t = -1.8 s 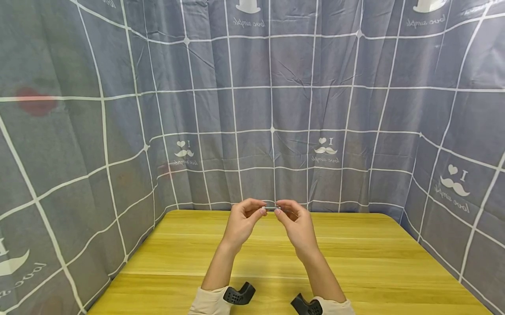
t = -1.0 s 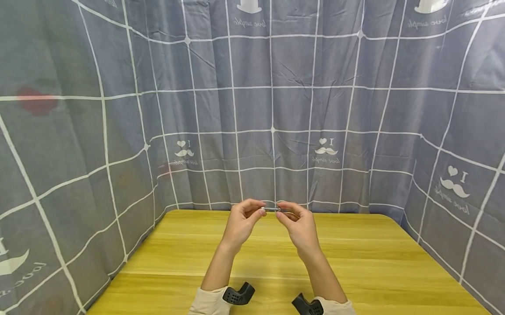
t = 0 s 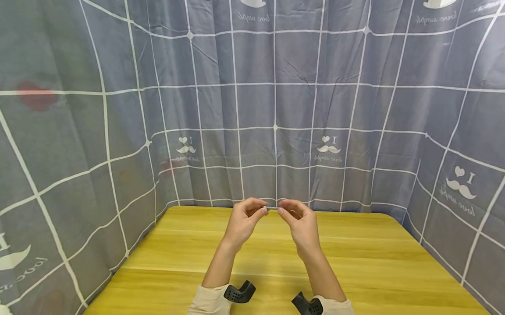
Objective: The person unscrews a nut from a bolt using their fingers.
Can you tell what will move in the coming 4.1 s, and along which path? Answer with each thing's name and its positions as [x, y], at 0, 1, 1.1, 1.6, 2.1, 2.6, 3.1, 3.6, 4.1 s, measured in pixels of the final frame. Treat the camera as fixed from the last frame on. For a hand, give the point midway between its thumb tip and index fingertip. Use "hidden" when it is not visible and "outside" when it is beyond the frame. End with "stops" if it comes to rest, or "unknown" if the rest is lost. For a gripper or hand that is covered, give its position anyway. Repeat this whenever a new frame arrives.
silver metal bolt: [271, 207] [272, 208] [272, 208] [272, 208] [271, 208] [271, 208] [270, 208] [258, 218] [257, 232]
small metal nut: [280, 208] [281, 208] [281, 208] [280, 209] [280, 208] [279, 209] [280, 208] [305, 229] [320, 240]
left hand: [265, 209] [265, 209] [265, 208] [265, 208] [265, 209] [264, 209] [264, 209] [252, 219] [250, 232]
right hand: [276, 208] [276, 209] [276, 209] [276, 208] [276, 209] [276, 209] [276, 209] [301, 229] [317, 241]

